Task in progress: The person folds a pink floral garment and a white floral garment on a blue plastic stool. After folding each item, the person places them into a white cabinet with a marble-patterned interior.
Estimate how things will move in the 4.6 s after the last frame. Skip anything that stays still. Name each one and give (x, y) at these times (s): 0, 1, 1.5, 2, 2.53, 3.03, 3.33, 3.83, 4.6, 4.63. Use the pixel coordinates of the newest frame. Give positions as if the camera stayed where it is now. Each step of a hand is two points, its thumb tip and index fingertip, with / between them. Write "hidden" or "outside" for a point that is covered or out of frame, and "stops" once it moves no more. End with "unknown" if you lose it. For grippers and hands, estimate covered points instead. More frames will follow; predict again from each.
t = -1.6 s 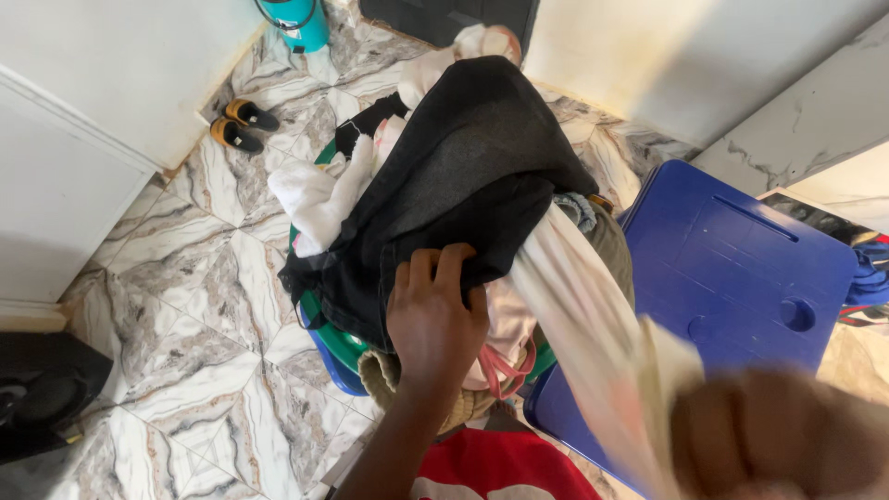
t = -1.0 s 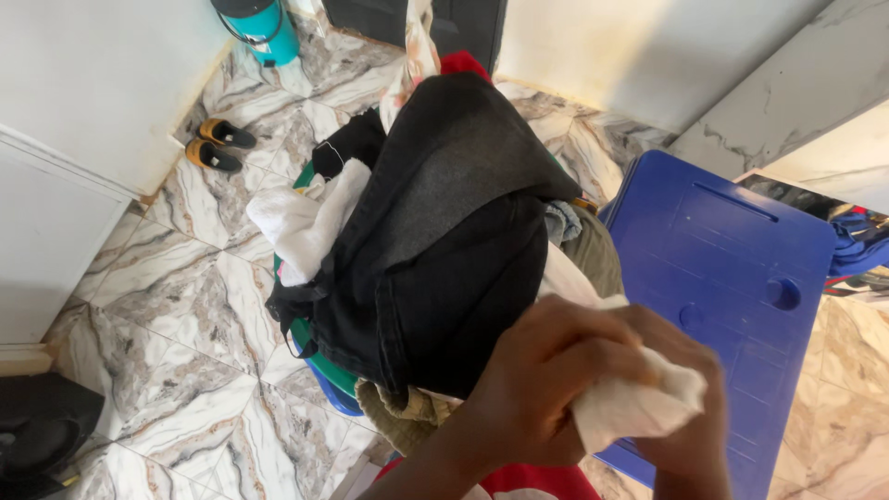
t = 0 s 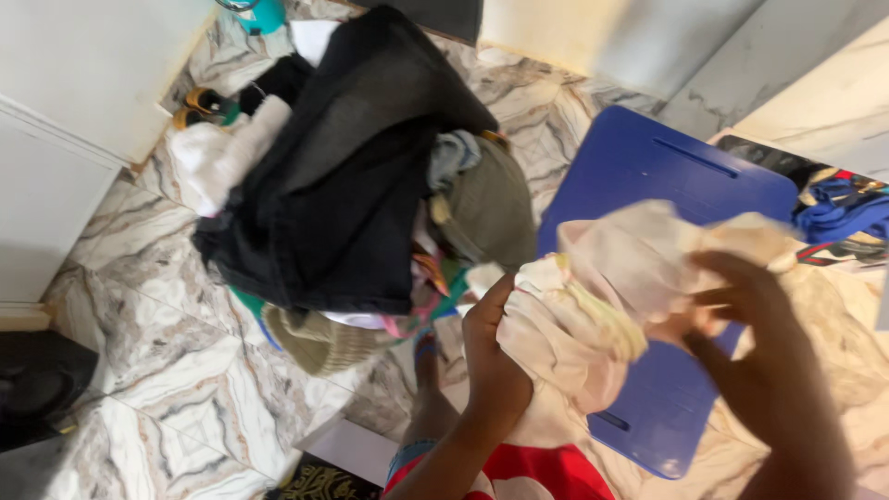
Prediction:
white and pink floral dress: (604, 306) (652, 342) (770, 241) outside (825, 409) (845, 331) (866, 284) (812, 302) (747, 302) (753, 304)
left hand: (550, 316)/(556, 279) (540, 329)/(545, 334) (507, 368)/(443, 295) outside (833, 400)/(772, 364) (757, 335)/(751, 321) (698, 488)/(667, 454) outside/(811, 310) (781, 328)/(745, 304) (809, 316)/(772, 299)
right hand: (677, 335)/(699, 261) (795, 380)/(793, 352) unknown

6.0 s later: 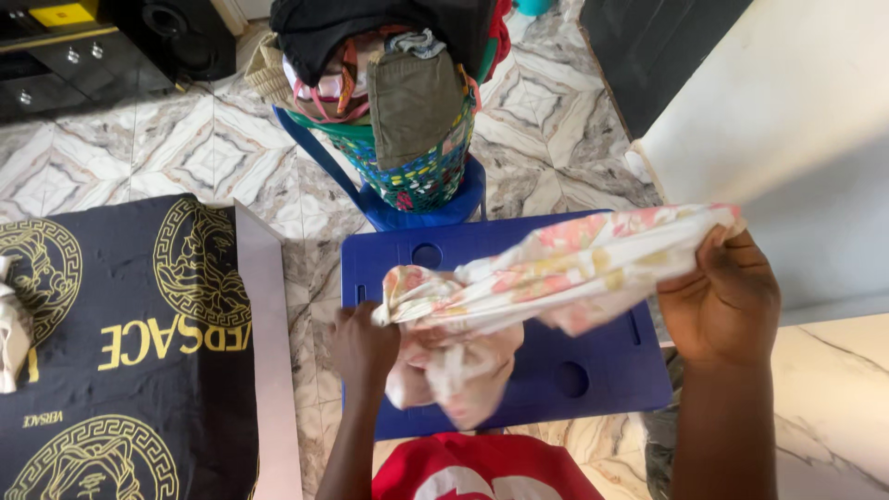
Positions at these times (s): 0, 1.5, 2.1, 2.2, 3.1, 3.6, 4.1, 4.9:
white and pink floral dress: (507, 294) (477, 321) (511, 357) (518, 352) (486, 373) (484, 372) (468, 360) (521, 344)
left hand: (410, 328)/(408, 325) (485, 355)/(465, 324) (459, 365)/(467, 294) (424, 338)/(432, 291) (450, 331)/(420, 356) (410, 319)/(410, 310) (441, 314)/(435, 310) (388, 367)/(412, 322)
right hand: (676, 244)/(661, 209) (519, 319)/(520, 311) (552, 341)/(558, 314) (588, 332)/(594, 319) (551, 370)/(541, 370) (542, 390)/(563, 366) (500, 388)/(498, 384) (687, 348)/(682, 313)

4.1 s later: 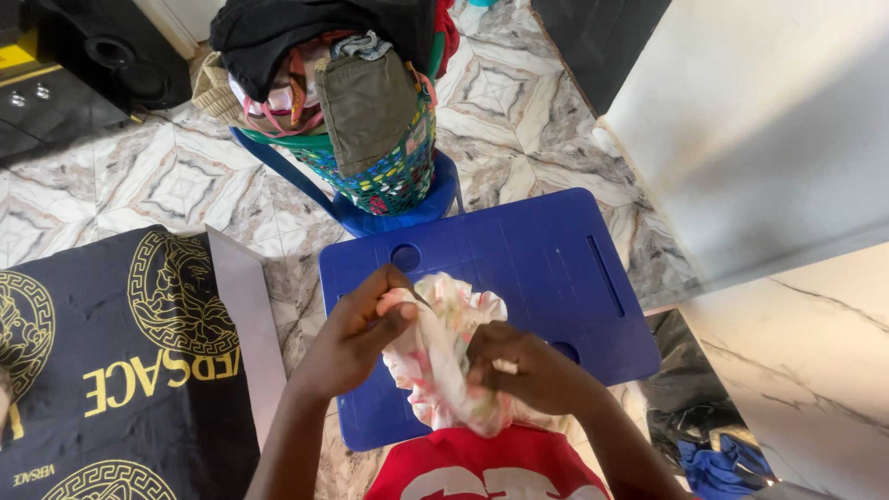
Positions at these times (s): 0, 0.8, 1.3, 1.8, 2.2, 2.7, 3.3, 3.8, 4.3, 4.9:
white and pink floral dress: (447, 354) (496, 331) (563, 242) (797, 146) (551, 244) (546, 262) (782, 195) (509, 270) (507, 300) (517, 299)
left hand: (412, 312)/(408, 308) (363, 371)/(385, 324) (460, 204)/(470, 192) (705, 5)/outside (398, 204)/(415, 202) (445, 220)/(449, 203) (722, 36)/(763, 5) (371, 234)/(390, 222) (409, 390)/(388, 386) (428, 385)/(404, 374)
right hand: (483, 378)/(481, 374) (657, 315)/(650, 282) (773, 261)/(790, 219) (871, 233)/outside (456, 364)/(451, 329) (566, 301)/(585, 288) (756, 278)/(799, 246) (417, 386)/(419, 350) (537, 382)/(533, 385) (628, 388)/(628, 391)

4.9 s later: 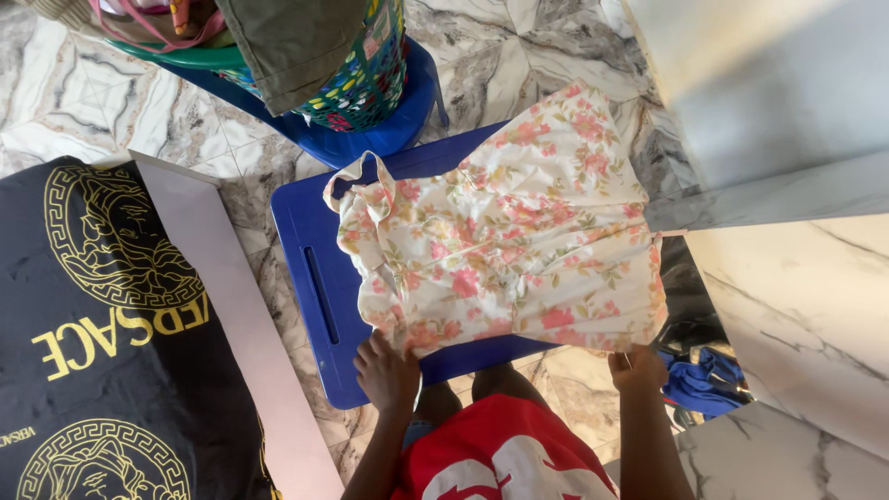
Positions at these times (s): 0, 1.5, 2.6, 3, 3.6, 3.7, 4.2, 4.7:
white and pink floral dress: (507, 243) (488, 234) (493, 232) (504, 235) (509, 219) (506, 214) (510, 219) (507, 225)
left hand: (410, 348)/(382, 339) (352, 355)/(341, 355) (492, 326)/(497, 314) (503, 334)/(507, 326) (485, 249)/(477, 224) (483, 251)/(475, 225) (480, 247)/(471, 237) (511, 281)/(502, 268)
right hand: (622, 333)/(621, 333) (660, 304)/(671, 303) (631, 232)/(625, 230) (679, 313)/(682, 312) (612, 172)/(624, 167) (625, 164)/(632, 163) (693, 202)/(693, 201) (662, 190)/(666, 193)

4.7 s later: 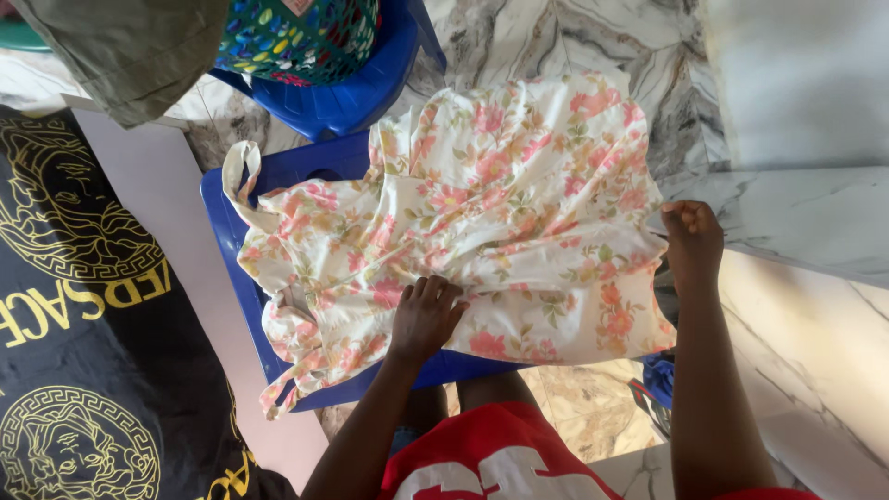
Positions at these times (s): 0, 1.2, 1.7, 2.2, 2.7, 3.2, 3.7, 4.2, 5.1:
white and pink floral dress: (469, 233) (481, 219) (482, 219) (472, 219) (466, 219) (455, 222) (460, 224) (436, 236) (410, 265)
left hand: (465, 305)/(456, 290) (471, 260)/(484, 241) (461, 233)/(457, 228) (470, 255)/(478, 243) (467, 265)/(482, 253) (469, 295)/(470, 277) (468, 281)/(466, 275) (297, 370)/(270, 356) (241, 428)/(234, 393)
right hand: (664, 206)/(670, 206) (669, 216)/(676, 204) (681, 140)/(696, 133) (604, 141)/(599, 188) (635, 203)/(636, 198) (606, 247)/(622, 225) (537, 299)/(529, 277) (474, 323)/(473, 307) (293, 429)/(280, 412)

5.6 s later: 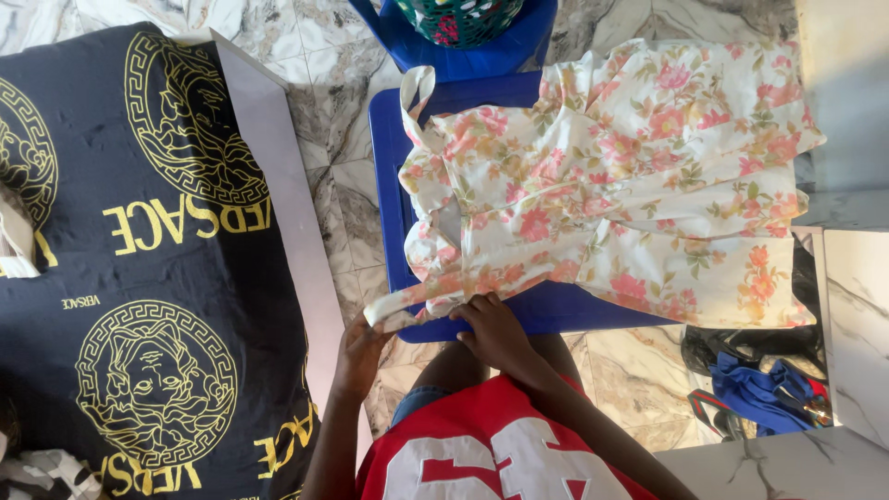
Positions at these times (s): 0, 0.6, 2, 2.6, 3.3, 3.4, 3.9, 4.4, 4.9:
white and pink floral dress: (597, 192) (597, 188) (696, 154) (706, 148) (716, 129) (713, 137) (697, 143) (688, 144) (688, 147)
left hand: (371, 322)/(386, 308) (388, 329)/(375, 323) (628, 102)/(582, 61) (595, 81)/(594, 76) (644, 113)/(639, 94) (636, 119)/(630, 112) (626, 98)/(623, 115) (615, 108)/(586, 125) (605, 109)/(589, 121)
right hand: (462, 338)/(456, 316) (454, 328)/(461, 294) (684, 247)/(670, 243) (647, 88)/(637, 99) (696, 90)/(693, 88) (699, 95)/(696, 88) (673, 109)/(683, 92) (700, 90)/(699, 90) (696, 89)/(699, 88)

